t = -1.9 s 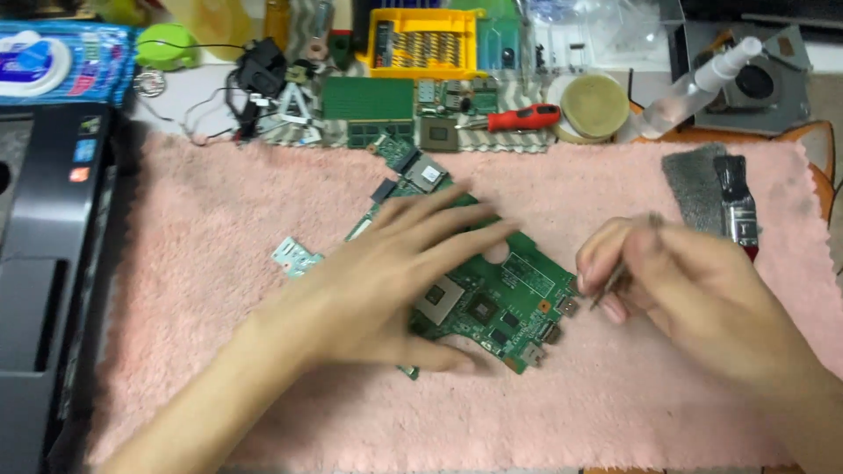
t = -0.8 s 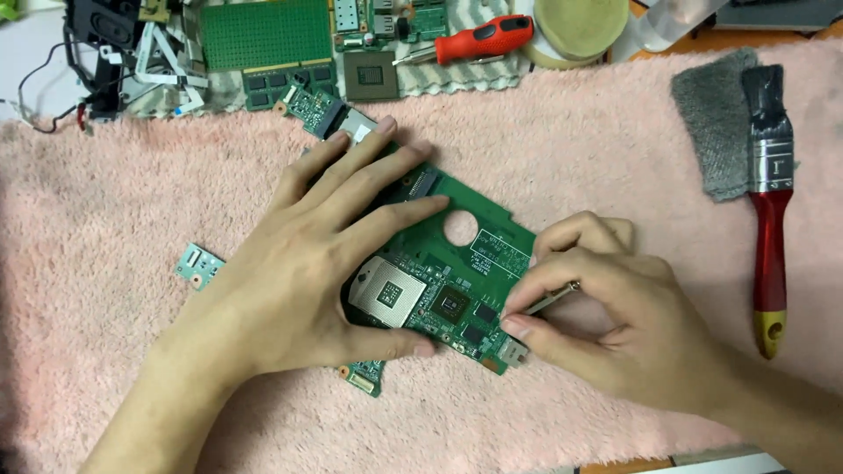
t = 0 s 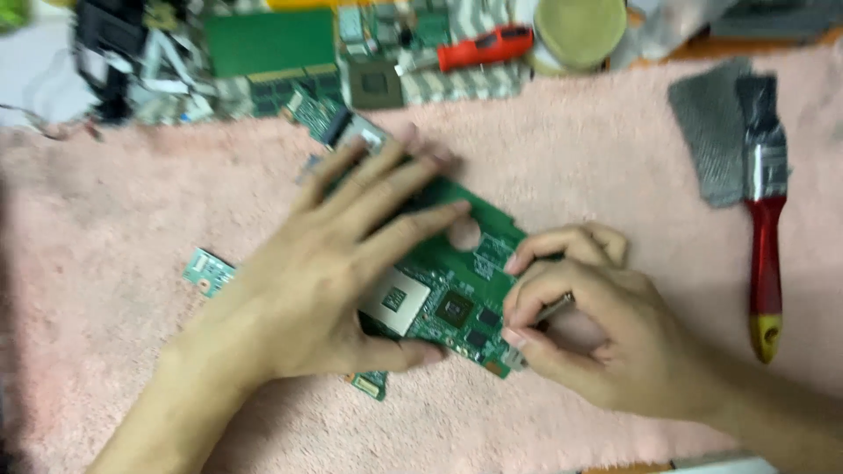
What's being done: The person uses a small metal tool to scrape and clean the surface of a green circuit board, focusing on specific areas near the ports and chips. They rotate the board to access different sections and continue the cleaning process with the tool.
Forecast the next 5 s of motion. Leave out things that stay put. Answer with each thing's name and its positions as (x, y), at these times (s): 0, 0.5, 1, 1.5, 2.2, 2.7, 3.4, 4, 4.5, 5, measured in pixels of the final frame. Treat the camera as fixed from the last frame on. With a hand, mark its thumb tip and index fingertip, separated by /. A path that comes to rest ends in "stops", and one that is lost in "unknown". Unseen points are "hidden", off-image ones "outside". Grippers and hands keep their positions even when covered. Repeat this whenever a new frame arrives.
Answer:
green laptop motherboard: (393, 261) (382, 271) (321, 257) stops
thin metal scraping tool: (543, 316) (657, 236) (536, 182) (457, 207) (453, 208) (454, 213) (454, 219) (454, 217) (456, 209) (458, 212)
left hand: (444, 367)/(467, 208) (444, 371)/(485, 205) (422, 316)/(360, 153) (408, 300)/(368, 152) (410, 303)/(387, 177) (408, 297)/(386, 181) stops
right hand: (510, 340)/(522, 325) (625, 251)/(652, 237) (524, 225)/(546, 61) (455, 246)/(441, 169) (449, 245)/(422, 170) (449, 250)/(421, 183) (448, 252)/(422, 188) (446, 252)/(421, 190) (450, 252)/(425, 184) (450, 248)/(429, 181)

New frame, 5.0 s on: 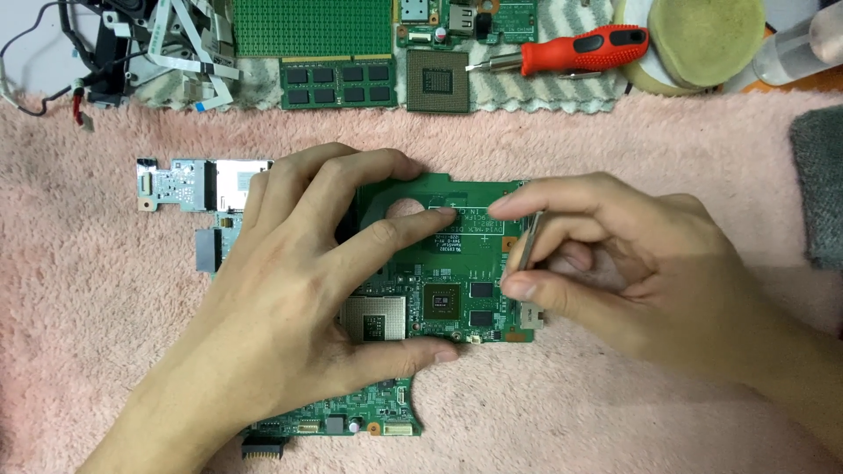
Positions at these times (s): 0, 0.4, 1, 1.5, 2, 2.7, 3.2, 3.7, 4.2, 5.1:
green laptop motherboard: (358, 287) (359, 286) (356, 288) (347, 304) (348, 303) (346, 304) stops
thin metal scraping tool: (527, 253) (534, 238) (535, 239) (534, 260) (516, 280) stops
left hand: (461, 356)/(447, 212) (458, 357)/(447, 212) (462, 379)/(450, 212) (447, 371)/(456, 216) (461, 385)/(451, 216) (455, 381)/(450, 222) stops
right hand: (511, 294)/(495, 212) (512, 281)/(507, 198) (516, 278)/(514, 194) (512, 304)/(508, 222) (503, 314)/(484, 246) (500, 316)/(484, 243) stops

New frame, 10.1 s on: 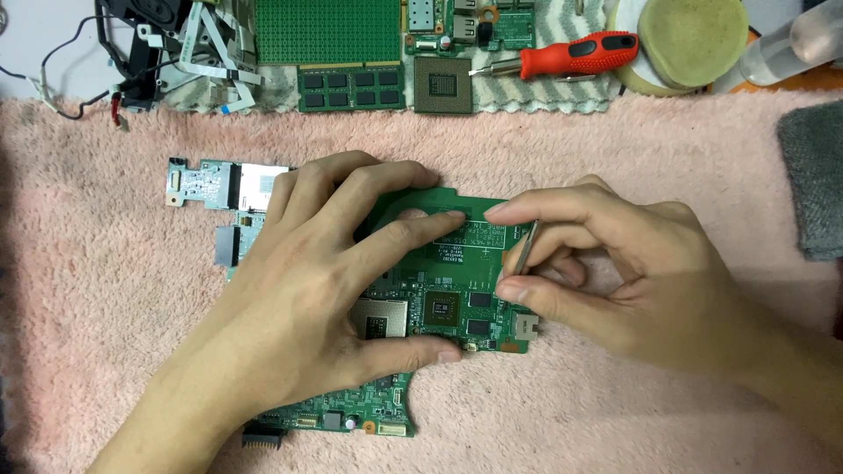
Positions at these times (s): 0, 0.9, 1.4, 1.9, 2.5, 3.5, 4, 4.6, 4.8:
green laptop motherboard: (362, 288) (363, 289) (363, 288) (363, 288) (364, 289) (358, 294) (356, 295) (354, 299) (346, 305)
thin metal scraping tool: (522, 262) (523, 258) (526, 253) (525, 254) (523, 250) (528, 243) (527, 247) (556, 215) (597, 197)
left hand: (464, 361)/(456, 216) (465, 368)/(457, 216) (465, 367)/(456, 215) (466, 365)/(456, 216) (467, 365)/(458, 213) (463, 369)/(459, 220) (463, 368)/(456, 220) (451, 369)/(466, 200) (445, 378)/(451, 206)
right hand: (505, 295)/(493, 217) (507, 294)/(494, 215) (509, 288)/(497, 212) (508, 290)/(497, 215) (504, 286)/(493, 213) (508, 281)/(497, 210) (506, 282)/(496, 208) (538, 250)/(534, 157) (563, 235)/(566, 197)

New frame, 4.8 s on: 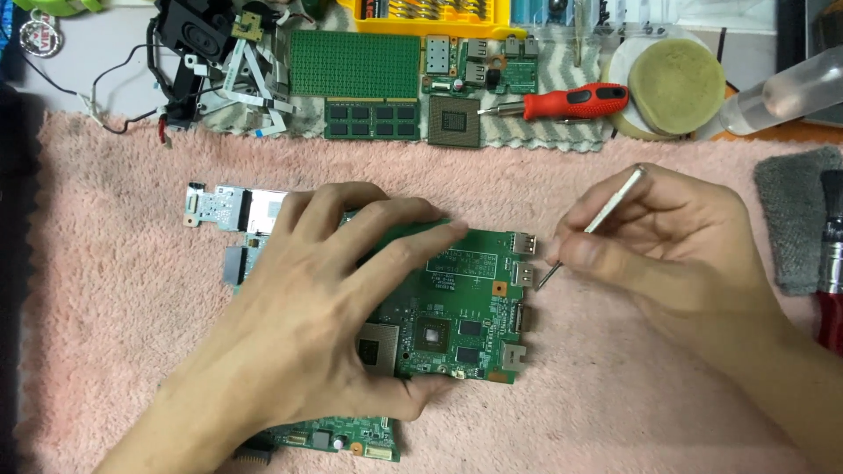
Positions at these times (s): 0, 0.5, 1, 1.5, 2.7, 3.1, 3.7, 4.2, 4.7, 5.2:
thin metal scraping tool: (590, 228) (555, 301) (538, 323) (532, 325) (526, 326) (521, 327) (555, 310) (586, 293) (572, 262) (535, 273)
left hand: (446, 389)/(459, 229) (447, 377)/(448, 233) (456, 378)/(449, 235) (453, 376)/(448, 234) (456, 374)/(449, 234) (456, 376)/(449, 235) (459, 378)/(455, 235) stops
right hand: (559, 260)/(563, 226) (524, 324)/(514, 301) (513, 337)/(495, 320) (519, 329)/(493, 321) (518, 328)/(489, 313) (520, 321)/(492, 315) (511, 322)/(488, 322) (545, 297)/(525, 287) (537, 284)/(516, 282) (510, 303)/(508, 279)

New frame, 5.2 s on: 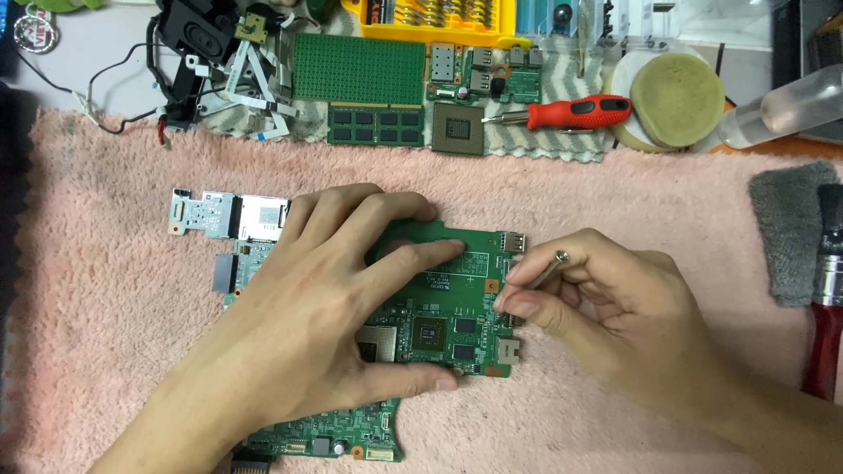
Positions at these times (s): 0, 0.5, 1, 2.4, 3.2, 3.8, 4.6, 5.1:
thin metal scraping tool: (539, 280) (537, 285) (538, 285) (532, 284) (526, 281) (524, 286) (524, 285) (518, 281)
left hand: (460, 391)/(455, 244) (460, 392)/(457, 245) (460, 389)/(456, 244) (473, 390)/(491, 237) (488, 374)/(533, 239) (489, 372)/(528, 247) (483, 373)/(531, 250) (488, 379)/(520, 244)
right hand: (513, 310)/(511, 286) (514, 312)/(508, 286) (517, 309)/(507, 286) (515, 306)/(505, 294) (507, 303)/(527, 313) (507, 308)/(515, 312) (510, 303)/(537, 313) (502, 311)/(514, 315)

